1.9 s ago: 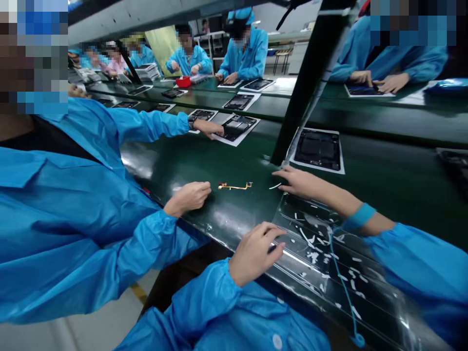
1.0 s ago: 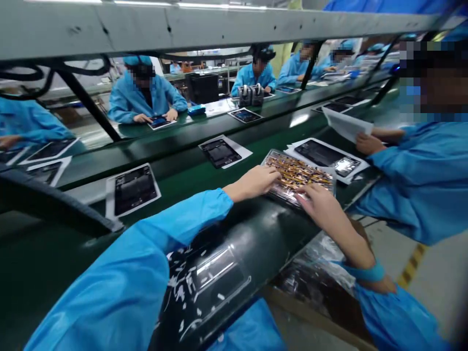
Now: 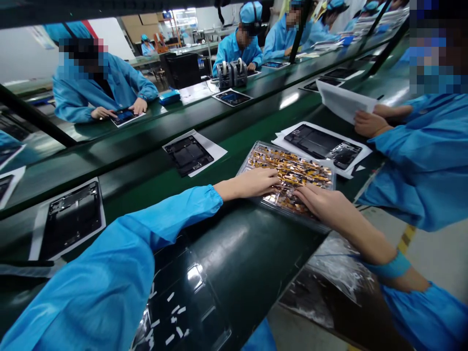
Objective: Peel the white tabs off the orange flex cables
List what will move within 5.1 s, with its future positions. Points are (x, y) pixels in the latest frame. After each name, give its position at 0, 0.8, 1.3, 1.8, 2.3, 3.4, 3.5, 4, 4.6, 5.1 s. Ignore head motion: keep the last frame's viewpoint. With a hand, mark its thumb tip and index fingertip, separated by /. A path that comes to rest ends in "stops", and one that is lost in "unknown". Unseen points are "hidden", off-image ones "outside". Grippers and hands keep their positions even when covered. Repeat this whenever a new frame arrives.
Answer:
bunch of orange flex cables: hidden (198, 203) (144, 243) (156, 231) stops
orange flex cable: hidden hidden hidden hidden hidden hidden (174, 189) (152, 272) (143, 290) (147, 285)
left hand: (277, 191)/(277, 187) (197, 202)/(192, 207) (141, 246)/(135, 258) (124, 241)/(131, 237) (75, 302)/(93, 293) (157, 233)/(160, 227) (151, 238)/(157, 234) (148, 270)/(151, 260) (134, 292)/(144, 281) (139, 289)/(153, 283)
right hand: (296, 197)/(300, 201) (211, 197)/(228, 202) (163, 224)/(172, 216) (147, 229)/(154, 222) (159, 229)/(167, 225) (167, 201)/(176, 203) (168, 186)/(174, 189) (149, 273)/(157, 270) (150, 296)/(145, 298) (152, 297)/(147, 298)

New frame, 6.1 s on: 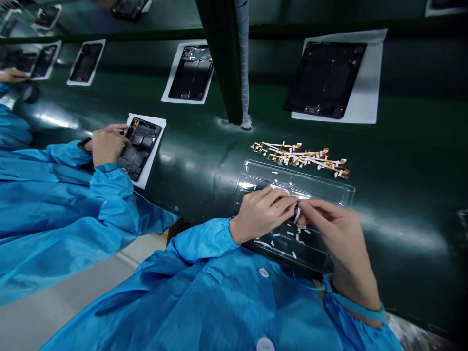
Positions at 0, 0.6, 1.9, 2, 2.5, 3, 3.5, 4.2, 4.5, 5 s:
orange flex cable: (297, 205) (298, 206) (273, 198) (274, 196) (312, 210) (314, 210) (305, 198) (296, 190) (296, 192) (296, 196)
left hand: (296, 205)/(295, 200) (291, 204)/(297, 200) (271, 191)/(269, 196) (273, 191)/(266, 201) (317, 214)/(314, 214) (317, 211)/(318, 210) (311, 201)/(308, 194) (296, 194)/(296, 185) (298, 195)/(295, 185) (301, 196)/(289, 184)
right hand: (300, 205)/(297, 207) (300, 210)/(295, 213) (352, 225)/(339, 218) unknown

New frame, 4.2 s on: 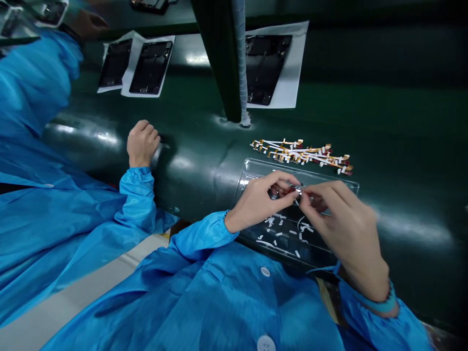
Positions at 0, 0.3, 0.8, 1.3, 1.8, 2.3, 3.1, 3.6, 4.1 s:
orange flex cable: (298, 191) (298, 194) (297, 204) (299, 207) (298, 204) (297, 204) (292, 206) (286, 199) (278, 201)
left hand: (298, 196)/(299, 186) (301, 197)/(297, 187) (304, 199)/(291, 186) (299, 202)/(292, 190) (293, 197)/(289, 185) (299, 205)/(299, 189) (287, 206)/(292, 192) (291, 202)/(288, 186) (282, 202)/(285, 185)
right hand: (303, 197)/(304, 196) (304, 197)/(303, 195) (303, 203)/(302, 204) (305, 207)/(305, 203) (303, 211)/(299, 215) (304, 200)/(302, 203) (298, 202)/(299, 207) (293, 207)/(289, 198) (290, 201)/(288, 201)

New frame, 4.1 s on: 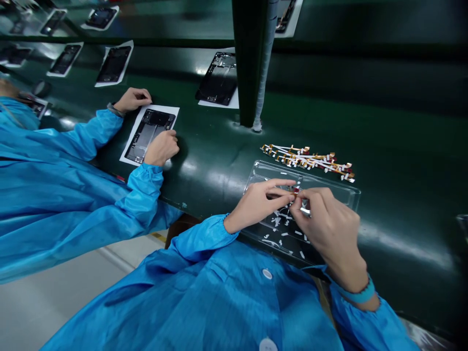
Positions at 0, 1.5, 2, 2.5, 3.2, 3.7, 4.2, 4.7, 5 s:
orange flex cable: (295, 192) (203, 154) (205, 156) hidden hidden hidden hidden hidden hidden
orange flex cable: hidden hidden (332, 196) (302, 209) (291, 208) (288, 201) (290, 195) (288, 189) (294, 193)
left hand: (294, 198)/(295, 183) (195, 166)/(198, 160) (308, 199)/(311, 195) (296, 207)/(301, 206) (287, 208)/(290, 209) (284, 199)/(288, 199) (284, 198)/(286, 194) (284, 189)/(283, 189) (285, 190)/(288, 192)
right hand: (300, 198)/(299, 197) (312, 166)/(317, 169) (340, 201)/(340, 196) (303, 217)/(302, 216) (289, 215)/(290, 213) (288, 206)/(289, 206) (290, 200)/(289, 196) (289, 192)/(287, 191) (296, 198)/(293, 195)

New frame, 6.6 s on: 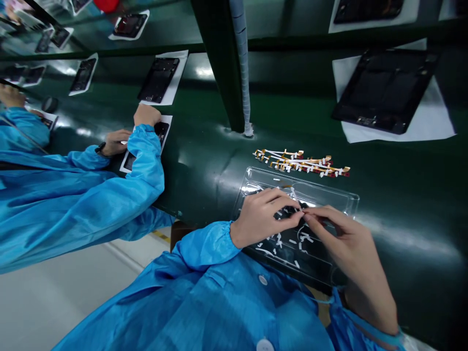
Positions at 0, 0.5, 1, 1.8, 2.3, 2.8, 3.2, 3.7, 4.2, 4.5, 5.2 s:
orange flex cable: (301, 207) (301, 208) (290, 195) (312, 210) (309, 209) (308, 205) (311, 204) (302, 202) (205, 169) stops
left hand: (301, 209)/(300, 206) (292, 207)/(303, 199) (276, 196)/(291, 190) (313, 218)/(323, 205) (310, 219)/(318, 200) (311, 212)/(306, 199) (310, 210)/(306, 193) (283, 202)/(285, 189) (190, 171)/(188, 163) (194, 171)/(197, 167) (317, 201)/(317, 197)
right hand: (305, 218)/(302, 216) (305, 222)/(300, 220) (350, 241)/(352, 207) (323, 223)/(320, 198) (317, 220)/(313, 221) (316, 221)/(314, 225) (311, 219)/(308, 211) (325, 224)/(322, 226) (307, 163)/(311, 162) (312, 162)/(316, 167) (334, 205)/(330, 204)

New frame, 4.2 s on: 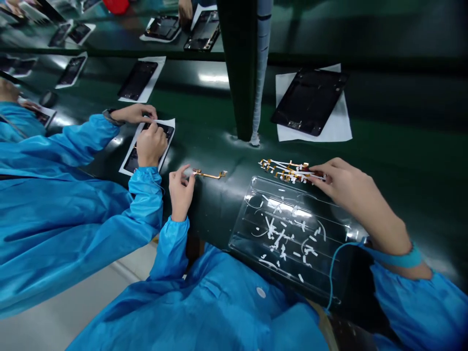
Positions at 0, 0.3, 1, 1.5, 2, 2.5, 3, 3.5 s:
orange flex cable: hidden hidden (328, 212) (318, 215) (310, 217) (309, 215) (304, 215) (302, 213)
left hand: (193, 176)/(191, 167) (198, 177)/(201, 172) (321, 214)/(320, 210) (308, 212)/(314, 215) (300, 221)/(310, 217) (300, 214)/(304, 209) (300, 213)/(299, 214) (296, 212)/(297, 209)
right hand: (309, 176)/(312, 175) (314, 175)/(317, 179) (337, 219)/(333, 217) (325, 227)/(318, 225) (314, 225)/(308, 225) (314, 224)/(308, 223) (308, 225)/(303, 225) (307, 222)/(302, 219)

